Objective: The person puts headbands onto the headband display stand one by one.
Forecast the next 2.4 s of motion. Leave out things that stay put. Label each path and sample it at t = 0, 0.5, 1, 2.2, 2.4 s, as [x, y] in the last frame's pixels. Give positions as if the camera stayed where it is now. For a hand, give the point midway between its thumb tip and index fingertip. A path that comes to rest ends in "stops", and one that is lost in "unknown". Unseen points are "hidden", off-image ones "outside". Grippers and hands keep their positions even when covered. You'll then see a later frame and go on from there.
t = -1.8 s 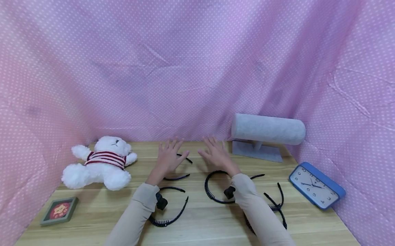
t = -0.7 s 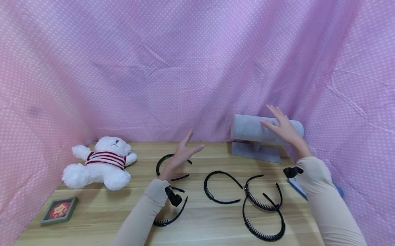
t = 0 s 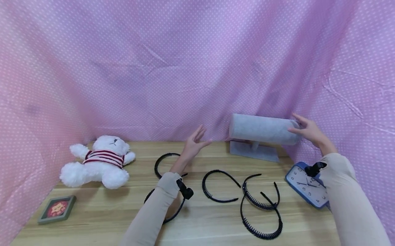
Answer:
gray velvet headband display stand: [264, 131] [264, 132] [262, 131] [236, 131] [231, 131]
left hand: [206, 132] [212, 132] [222, 129] [202, 125] [197, 124]
right hand: [292, 120] [292, 126] [290, 126] [263, 126] [258, 126]

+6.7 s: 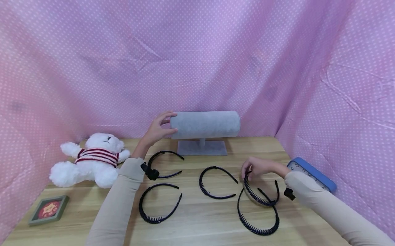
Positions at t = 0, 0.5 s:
black toothed headband: [260, 189] [267, 185]
right hand: [247, 180] [257, 173]

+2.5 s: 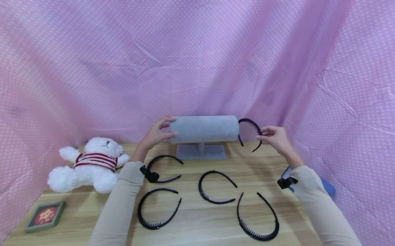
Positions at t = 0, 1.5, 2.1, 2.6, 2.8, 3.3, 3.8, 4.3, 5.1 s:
black toothed headband: [250, 132] [238, 125] [237, 127] [238, 127] [238, 127] [233, 126] [229, 127] [225, 127] [221, 127]
right hand: [258, 135] [239, 131] [238, 129] [240, 119] [239, 117] [234, 117] [229, 118] [225, 119] [219, 121]

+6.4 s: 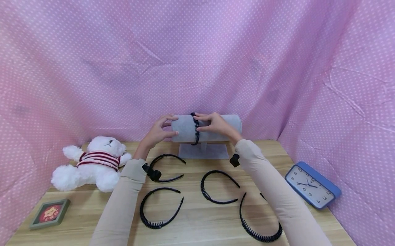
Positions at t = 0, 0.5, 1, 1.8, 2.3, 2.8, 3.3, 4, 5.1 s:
black toothed headband: [197, 127] [194, 127] [189, 127] [185, 127] stops
black toothed headband: [218, 187] [218, 187] [218, 187] [218, 187] [218, 187] [218, 187] [218, 187] [218, 186] [226, 184]
right hand: [194, 123] [191, 124] [185, 125] [182, 125] [183, 125] [190, 134] [203, 158] [210, 172] [219, 170]

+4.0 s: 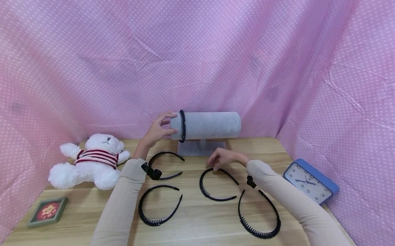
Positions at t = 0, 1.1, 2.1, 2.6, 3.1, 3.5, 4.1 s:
black toothed headband: [217, 184] [224, 181] [239, 170] [247, 161] [250, 154] [250, 149] [247, 132]
right hand: [209, 169] [218, 167] [242, 156] [254, 149] [260, 145] [260, 142] [255, 129]

